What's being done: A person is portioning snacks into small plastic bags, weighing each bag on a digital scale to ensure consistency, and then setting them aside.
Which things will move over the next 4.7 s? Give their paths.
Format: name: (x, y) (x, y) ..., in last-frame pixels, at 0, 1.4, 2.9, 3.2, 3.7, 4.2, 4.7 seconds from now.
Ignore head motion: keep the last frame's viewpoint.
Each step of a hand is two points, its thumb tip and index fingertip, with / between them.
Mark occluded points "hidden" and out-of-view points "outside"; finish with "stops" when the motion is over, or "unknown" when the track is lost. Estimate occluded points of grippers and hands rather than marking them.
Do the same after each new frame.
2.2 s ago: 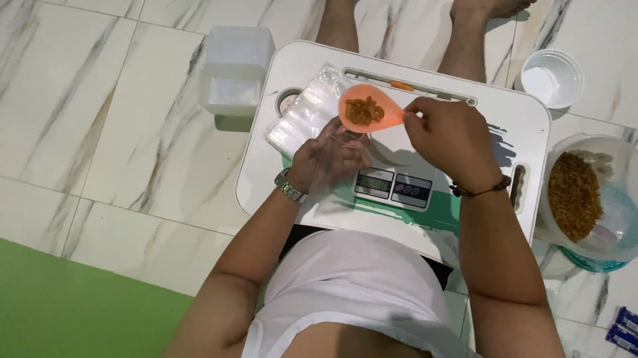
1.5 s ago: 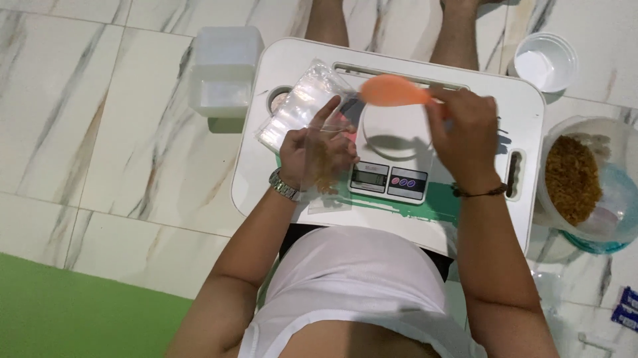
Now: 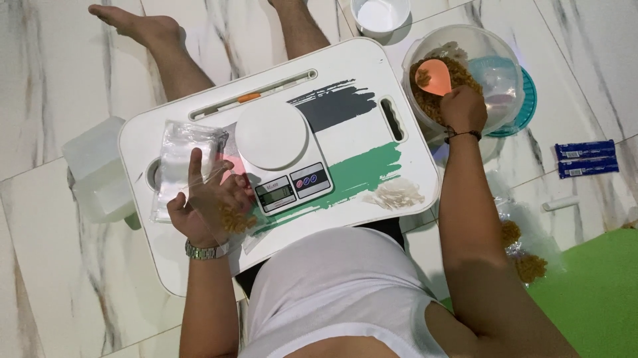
orange plastic scoop: (437, 81) (187, 163) (436, 108) (443, 95) (415, 124) stops
small clear plastic bag: (223, 204) (232, 208) (230, 207) (227, 213) (228, 205) (225, 172) (228, 168)
left hand: (180, 195)/(198, 148) (197, 184)/(222, 153) (184, 181)/(209, 151) (184, 186)/(205, 151) (192, 181)/(209, 166) (236, 187)/(234, 169) (231, 181)/(233, 171)
right hand: (458, 91)/(452, 108) (241, 146)/(230, 139) (431, 111)/(459, 107) (466, 83)/(475, 80) (239, 172)/(227, 145) (235, 187)/(228, 169) (235, 188)/(245, 184)

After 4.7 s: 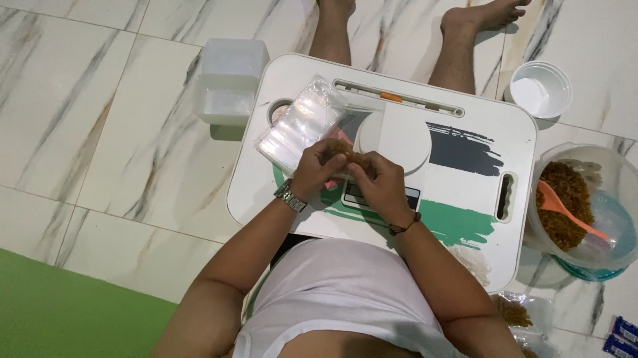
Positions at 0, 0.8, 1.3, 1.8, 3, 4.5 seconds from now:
small clear plastic bag: (351, 143) (372, 135) (364, 135) (360, 143) (355, 155) (407, 149)
left hand: (348, 155)/(346, 147) (351, 168)/(343, 171) (344, 158)/(335, 136) (344, 154)/(342, 137) (351, 158)/(349, 138) (330, 142)/(337, 128)
right hand: (351, 163)/(356, 164) (370, 157)/(370, 151) (364, 159)/(371, 147) (399, 141)/(393, 134) (382, 148)/(378, 135) (483, 138)/(472, 128)

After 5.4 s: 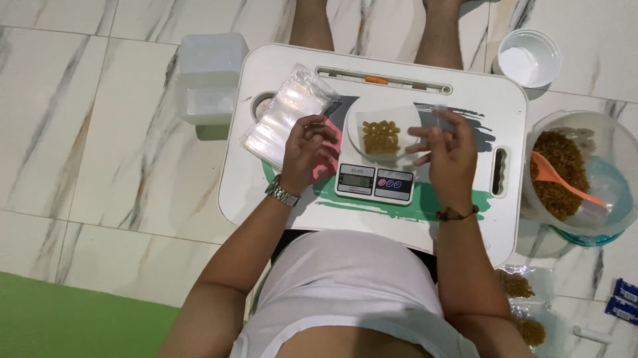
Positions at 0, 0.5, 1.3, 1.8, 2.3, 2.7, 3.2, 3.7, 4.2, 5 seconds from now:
small clear plastic bag: (393, 133) (356, 151) (356, 156) (361, 160) (572, 168) (607, 278) (526, 275) (521, 279) stops
left hand: (316, 134)/(320, 116) (338, 155)/(352, 134) (333, 141)/(347, 139) (343, 151)/(352, 143) (329, 161)/(333, 137) (289, 128)/(300, 117) (302, 138)/(309, 121) (304, 137)/(310, 123) (340, 157)/(325, 139) (314, 129)/(290, 93)
right hand: (438, 130)/(437, 112) (395, 145)/(393, 130) (379, 163)/(366, 141) (374, 166)/(369, 140) (596, 188)/(602, 167) (606, 289)/(615, 272) (556, 290)/(533, 271) (553, 287)/(560, 272) outside (347, 118)/(347, 102)

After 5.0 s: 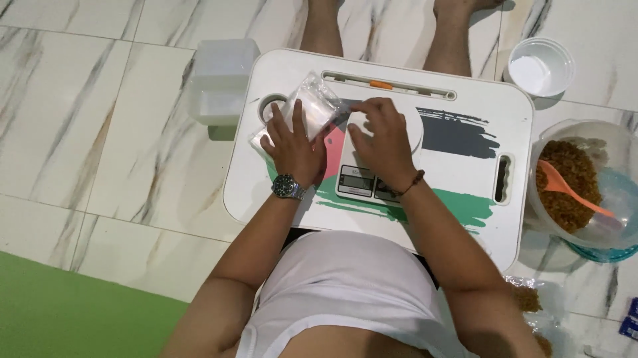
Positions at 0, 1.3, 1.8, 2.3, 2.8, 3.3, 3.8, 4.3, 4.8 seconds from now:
small clear plastic bag: hidden hidden hidden hidden (380, 121) (387, 122) (336, 128) stops
stack of clear plastic bags: (299, 114) (339, 128) (342, 131) (338, 129) (336, 123) (300, 109) (293, 112) stops
left hand: (320, 135)/(297, 100) (349, 145)/(333, 122) (346, 142)/(342, 121) (344, 143)/(341, 123) (348, 140)/(337, 114) (326, 129)/(298, 93) (340, 166)/(334, 153) (338, 155)/(337, 151) (337, 151)/(342, 154)
right hand: (350, 125)/(351, 110) (372, 131)/(373, 124) (361, 138)/(371, 130) (360, 137)/(379, 121) (394, 113)/(395, 110) (422, 106)/(429, 95) (351, 151)/(335, 134) (346, 153)/(337, 129) (344, 152)/(341, 141)

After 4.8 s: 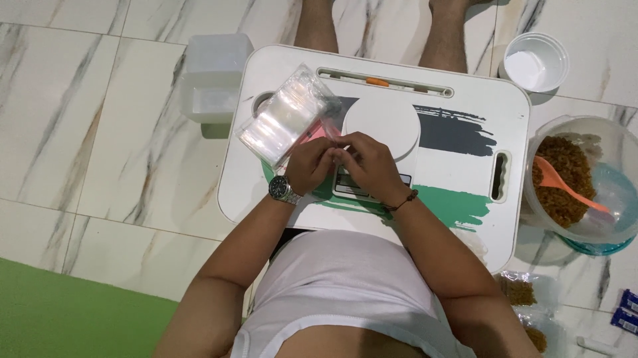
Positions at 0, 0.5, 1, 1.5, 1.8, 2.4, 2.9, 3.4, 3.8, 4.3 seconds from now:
small clear plastic bag: (330, 131) (329, 137) (339, 158) (335, 151) (334, 145) (357, 136) (344, 140) (343, 139) (340, 142) (343, 136)
left hand: (332, 149)/(337, 152) (326, 148)/(323, 156) (363, 168)/(333, 120) (357, 160)/(334, 127) (353, 151)/(331, 120) (333, 134)/(325, 111) (326, 132)/(313, 116) (310, 135)/(309, 111) (316, 135)/(312, 116) (344, 139)/(319, 106)
right hand: (338, 150)/(335, 139) (342, 145)/(352, 158) (347, 149)/(348, 157) (343, 158)/(335, 152) (345, 152)/(343, 133) (367, 145)/(369, 119) (365, 150)/(367, 124) (364, 148)/(366, 122) (361, 150)/(361, 126) (363, 145)/(362, 119)

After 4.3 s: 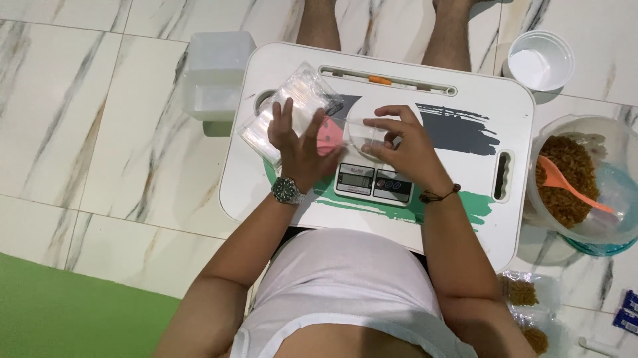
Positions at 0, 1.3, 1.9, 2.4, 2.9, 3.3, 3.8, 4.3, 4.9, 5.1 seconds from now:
orange plastic scoop: (561, 181) (561, 181) (575, 167) (591, 163) (602, 160) (602, 159) (595, 159) (617, 160) (449, 111) (346, 119)
small clear plastic bag: (346, 136) (313, 150) (305, 151) (307, 151) (307, 152) (306, 153) (302, 152) (304, 148) (318, 162) (321, 168)
left hand: (347, 140)/(322, 107) (339, 150)/(308, 107) (285, 158)/(293, 115) (286, 158)/(295, 114) (285, 159)/(294, 115) (285, 160)/(295, 115) (278, 156)/(290, 115) (272, 121)/(302, 100) (305, 134)/(334, 110) (310, 138)/(347, 119)
right hand: (366, 145)/(365, 120) (573, 145)/(575, 146) (543, 177)/(558, 183) (582, 179)/(565, 195) (591, 177)/(573, 191) (590, 177)/(574, 191) (588, 172)/(566, 188) (606, 177)/(590, 197) (497, 123)/(492, 123) (422, 119)/(421, 118)

